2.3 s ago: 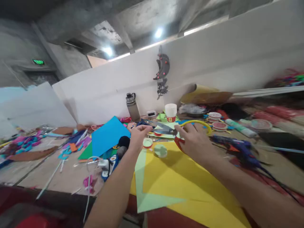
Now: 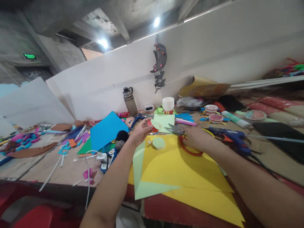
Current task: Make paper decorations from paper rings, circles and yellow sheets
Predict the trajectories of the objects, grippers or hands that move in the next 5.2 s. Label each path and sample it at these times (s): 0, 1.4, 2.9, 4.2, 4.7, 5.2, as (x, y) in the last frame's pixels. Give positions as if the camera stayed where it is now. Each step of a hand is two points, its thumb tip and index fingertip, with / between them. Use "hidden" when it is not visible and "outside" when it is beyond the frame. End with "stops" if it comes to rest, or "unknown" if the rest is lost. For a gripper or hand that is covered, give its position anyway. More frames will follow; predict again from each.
red paper ring with green base: (152, 125) (169, 130) (166, 128) (165, 127) (165, 127) (161, 127)
pale green paper circle with white rim: (159, 143) (161, 146) (160, 127) (164, 123) (164, 124) (159, 125)
left hand: (153, 125)/(153, 120) (162, 153)/(168, 142) (164, 134)/(163, 118) (165, 131)/(164, 121) (164, 130)/(164, 123) (157, 123)/(160, 123)

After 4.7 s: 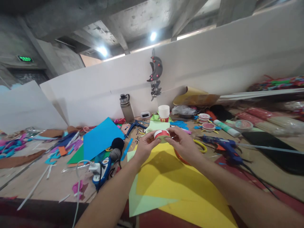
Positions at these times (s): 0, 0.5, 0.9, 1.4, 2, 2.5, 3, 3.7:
red paper ring with green base: (162, 136) (158, 136) (162, 137) (161, 135) (145, 127) (144, 128) (144, 128) (130, 123)
pale green paper circle with white rim: (161, 132) (156, 133) (162, 133) (161, 131) (145, 124) (143, 124) (144, 125) (130, 120)
left hand: (161, 139)/(161, 132) (154, 131)/(156, 132) (154, 130)/(160, 130) (155, 133)/(160, 133) (139, 126)/(145, 127) (137, 126)/(142, 128) (138, 126)/(142, 127) (124, 122)/(128, 121)
right hand: (165, 136)/(164, 133) (163, 139)/(164, 127) (164, 138)/(161, 130) (166, 134)/(162, 128) (175, 146)/(175, 135) (180, 147)/(175, 136) unknown

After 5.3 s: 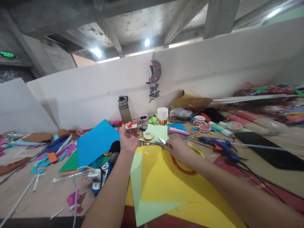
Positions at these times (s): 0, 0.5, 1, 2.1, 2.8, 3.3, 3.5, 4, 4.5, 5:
red paper ring with green base: (131, 127) (138, 127) (140, 128) (143, 129) (144, 128) (144, 128) stops
pale green paper circle with white rim: (131, 124) (138, 125) (140, 125) (143, 126) (143, 125) (143, 126) (144, 125) (145, 126) stops
left hand: (124, 124)/(130, 123) (131, 125)/(136, 125) (133, 126)/(135, 124) (141, 126)/(139, 123) (142, 127)/(139, 123) (140, 127)/(138, 123) (138, 126)/(139, 123) (140, 127)/(142, 124) stops
right hand: (166, 146)/(167, 145) (165, 136)/(166, 132) (177, 129)/(177, 128) (152, 133)/(150, 130) (151, 134)/(149, 131) (152, 134)/(150, 132) (154, 130)/(153, 128) (155, 131)/(153, 129) stops

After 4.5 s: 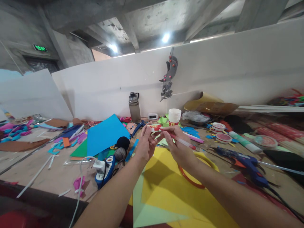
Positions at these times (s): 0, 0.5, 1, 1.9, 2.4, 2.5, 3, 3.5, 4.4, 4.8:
red and translucent pen: (181, 140) (181, 140) (181, 140) (179, 145) (180, 145) (184, 145) (180, 134) (178, 140) (187, 139) (187, 139)
left hand: (150, 126)/(151, 123) (149, 125)/(151, 123) (150, 126)/(152, 123) (153, 127)/(152, 123) (153, 127)/(151, 124) (152, 127)/(151, 126) (154, 131)/(156, 121) (155, 131)/(152, 124) (157, 134)/(153, 125) (159, 135)/(154, 125)
right hand: (165, 132)/(163, 130) (165, 132)/(163, 131) (165, 132)/(163, 131) (162, 136)/(161, 133) (162, 137)/(160, 137) (166, 134)/(164, 133) (165, 128)/(165, 123) (164, 132)/(163, 126) (169, 131)/(166, 132) (169, 130)/(168, 131)

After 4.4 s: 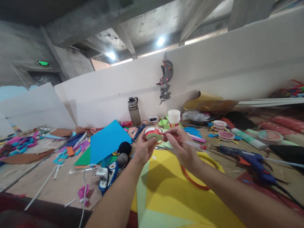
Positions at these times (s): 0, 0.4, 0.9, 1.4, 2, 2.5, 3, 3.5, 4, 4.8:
red and translucent pen: (186, 141) (186, 141) (187, 141) (188, 141) (189, 141) (191, 141) (191, 143) (190, 144) (190, 144) (168, 147)
left hand: (156, 137)/(152, 129) (158, 138)/(153, 129) (158, 138)/(153, 129) (159, 139)/(154, 130) (159, 139)/(154, 130) (159, 140)/(155, 131) (161, 141)/(156, 131) (162, 141)/(157, 132) (162, 141)/(157, 132) (156, 131)/(157, 127)
right hand: (167, 134)/(165, 135) (168, 133)/(166, 134) (168, 133)/(168, 135) (168, 133)/(168, 136) (169, 133)/(169, 137) (170, 132)/(169, 137) (169, 135)/(168, 139) (169, 135)/(168, 139) (168, 134)/(168, 139) (161, 141)/(159, 128)

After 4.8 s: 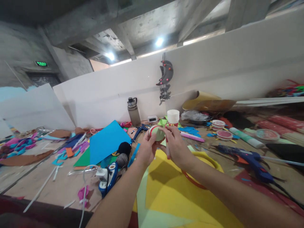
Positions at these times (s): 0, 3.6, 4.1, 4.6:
large scissors with red and yellow handles: (190, 160) (185, 147) (198, 143) (202, 141)
red paper ring with green base: (157, 134) (146, 132) (162, 143) (172, 141)
pale green paper circle with white rim: (152, 131) (155, 153) stops
red and translucent pen: (168, 147) (162, 182) stops
left hand: (155, 131)/(157, 127) (143, 134)/(141, 125) (159, 141)/(160, 133) (174, 148)/(170, 134)
right hand: (161, 141)/(159, 128) (186, 151)/(179, 137) (176, 148)/(174, 141) (177, 145)/(179, 139)

